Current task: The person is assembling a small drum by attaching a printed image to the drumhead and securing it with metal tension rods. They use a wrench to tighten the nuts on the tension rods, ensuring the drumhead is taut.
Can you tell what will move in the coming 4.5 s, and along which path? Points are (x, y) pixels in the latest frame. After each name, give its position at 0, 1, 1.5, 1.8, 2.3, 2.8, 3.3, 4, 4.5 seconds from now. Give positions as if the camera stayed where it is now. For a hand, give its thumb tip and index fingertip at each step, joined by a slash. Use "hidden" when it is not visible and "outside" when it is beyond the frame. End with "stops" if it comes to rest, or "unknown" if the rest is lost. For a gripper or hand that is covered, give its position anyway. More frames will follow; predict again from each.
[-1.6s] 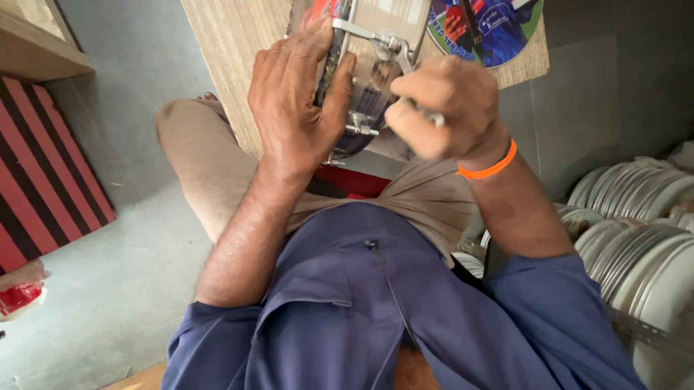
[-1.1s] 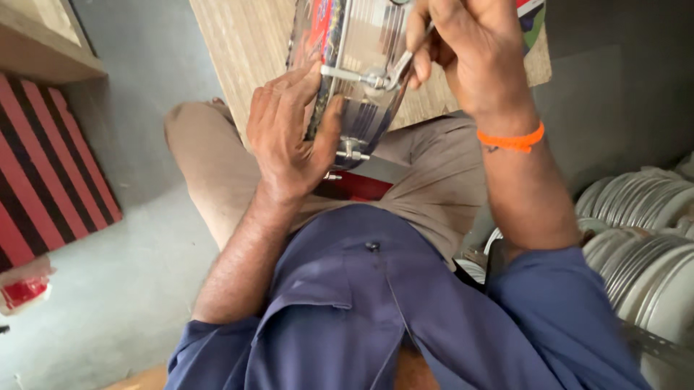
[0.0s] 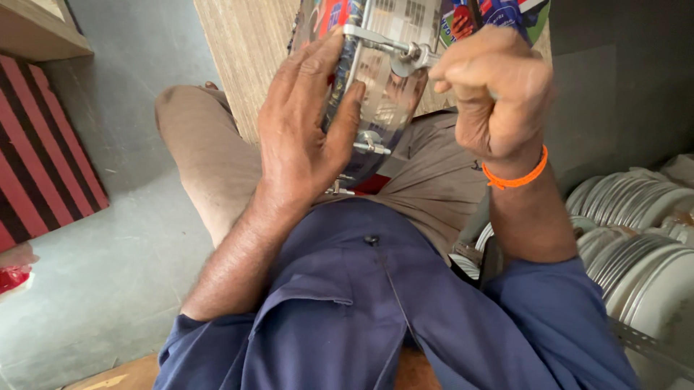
steel wrench: (455, 67) (452, 87) (467, 80) (467, 34) (456, 91) (472, 22) (476, 40) (462, 98) (494, 82)
left hand: (354, 87)/(335, 38) (352, 94)/(328, 39) (350, 97)/(333, 42) (352, 98)/(338, 41) (351, 96)/(335, 40) (353, 100)/(344, 41) (356, 99)/(345, 40) (358, 101)/(350, 42) (352, 103)/(341, 49)
right hand: (451, 81)/(456, 72) (442, 72)/(440, 74) (465, 87)/(463, 98) (470, 21)/(456, 35) (433, 103)/(435, 110) outside/(480, 3) (485, 40)/(467, 56) (445, 100)/(453, 117) (506, 61)/(500, 67)

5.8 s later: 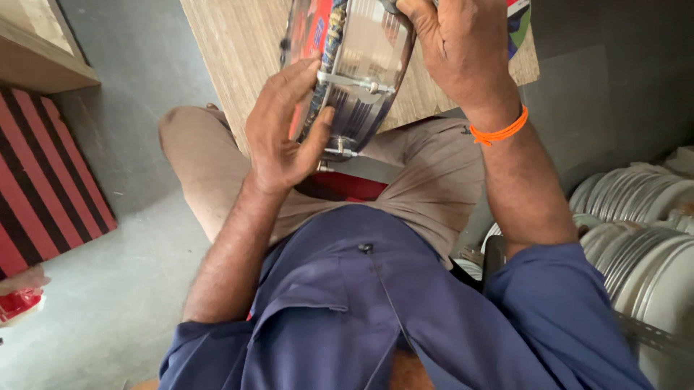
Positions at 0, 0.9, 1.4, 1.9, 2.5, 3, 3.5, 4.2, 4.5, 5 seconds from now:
steel wrench: hidden (416, 84) (449, 10) (415, 24) (430, 64) (428, 86) (434, 25) (416, 28) (444, 89) (421, 39)
left hand: (324, 107)/(311, 62) (329, 66)/(306, 22) (329, 72)/(308, 38) (333, 72)/(312, 35) (334, 71)/(314, 35) (337, 73)/(321, 38) (329, 74)/(310, 37) (339, 80)/(323, 46) (344, 80)/(328, 46) (345, 81)/(332, 47)
right hand: (401, 3)/(416, 1) (393, 90)/(400, 96) outside (437, 1)/(428, 10) (418, 45)/(416, 45) (426, 81)/(428, 97) outside outside (446, 76)/(446, 82) outside/(434, 13)

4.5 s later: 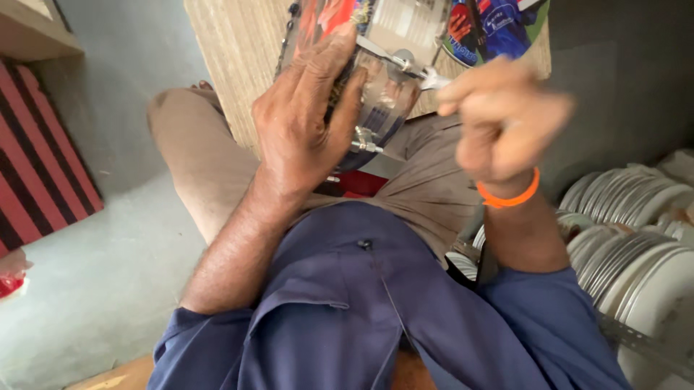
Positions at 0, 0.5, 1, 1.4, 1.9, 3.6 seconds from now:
small shiny metal drum: (367, 67) (369, 70) (373, 67) (369, 66) (370, 71) (393, 65)
steel wrench: (472, 92) (446, 33) (432, 110) (467, 23) (461, 42) (492, 27)
left hand: (360, 73)/(347, 35) (361, 73)/(351, 36) (360, 65)/(348, 20) (360, 68)/(348, 26) (361, 71)/(351, 28) (385, 16)/(367, 18)
right hand: (475, 78)/(475, 86) outside/(464, 5) (424, 110)/(426, 113) (509, 8)/(496, 4) (460, 37)/(445, 44) (570, 15)/(537, 29)

